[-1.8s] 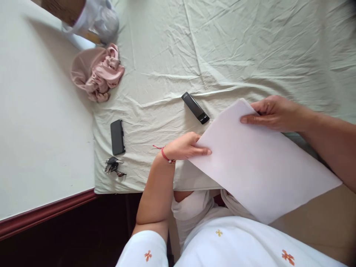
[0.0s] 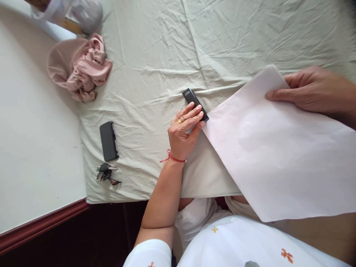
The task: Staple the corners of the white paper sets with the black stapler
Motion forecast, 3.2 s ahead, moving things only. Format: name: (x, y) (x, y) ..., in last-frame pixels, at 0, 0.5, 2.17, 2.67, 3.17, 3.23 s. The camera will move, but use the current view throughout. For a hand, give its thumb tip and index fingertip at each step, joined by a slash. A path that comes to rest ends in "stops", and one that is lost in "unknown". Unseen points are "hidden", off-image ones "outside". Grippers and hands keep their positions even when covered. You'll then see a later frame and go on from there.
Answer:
stack of white paper sheets: (281, 152) (278, 157) hidden (244, 149) (250, 155) (252, 153)
left hand: (204, 123)/(206, 115) (200, 121)/(203, 110) (202, 124)/(199, 112) (200, 129)/(196, 129) (196, 125)/(191, 128) (197, 125)/(190, 128)
right hand: (265, 98)/(264, 98) (261, 105)/(259, 106) unknown

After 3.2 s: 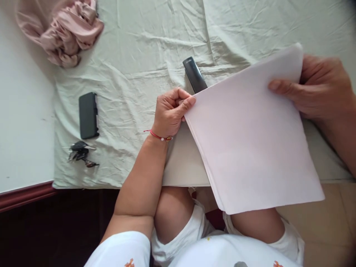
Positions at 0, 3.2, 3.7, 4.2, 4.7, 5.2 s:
stack of white paper sheets: (256, 137) (273, 141) (267, 143) (262, 135) (260, 136) (254, 142)
left hand: (198, 95)/(188, 105) (192, 98)/(194, 97) (191, 93)/(194, 100) (197, 99)/(192, 105) (197, 98)/(193, 104) (195, 97)/(197, 100)

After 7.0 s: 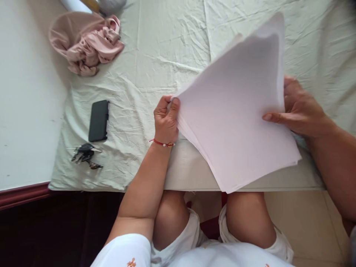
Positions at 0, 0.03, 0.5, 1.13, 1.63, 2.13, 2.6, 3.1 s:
stack of white paper sheets: (240, 111) (237, 105) (234, 74) (240, 101) (228, 82) (231, 77) (239, 77) (245, 91)
left hand: (179, 98)/(177, 103) (176, 97)/(174, 102) (173, 98)/(164, 100) (188, 123)/(179, 110) (185, 129)/(178, 106) (189, 127)/(180, 111) (193, 123)/(187, 112) (195, 123)/(194, 118)
right hand: (265, 119)/(264, 77) (266, 120)/(263, 79) (273, 105)/(262, 86) (276, 122)/(276, 96) (274, 119)/(278, 87) (276, 118)/(276, 95) (269, 119)/(271, 91) outside/(289, 80)

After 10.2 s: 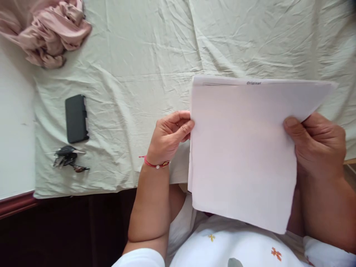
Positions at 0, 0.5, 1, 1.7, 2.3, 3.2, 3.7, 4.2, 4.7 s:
stack of white paper sheets: (248, 148) (235, 156) (244, 151) (245, 148) (243, 150) (247, 147) (242, 148) (243, 145) (237, 145)
left hand: (196, 120)/(196, 120) (199, 125)/(191, 122) (187, 112)/(180, 127) (181, 110)/(174, 120) (181, 106)/(188, 114) (185, 105)/(186, 115) (180, 102)/(186, 115) (193, 110)/(190, 112) (193, 111)/(191, 110)
right hand: (285, 124)/(278, 115) (269, 135)/(262, 125) (273, 130)/(271, 121) (280, 127)/(280, 113) (278, 127)/(277, 115) (288, 121)/(288, 108) (277, 126)/(275, 116) (288, 119)/(285, 114) (273, 122)/(273, 115)

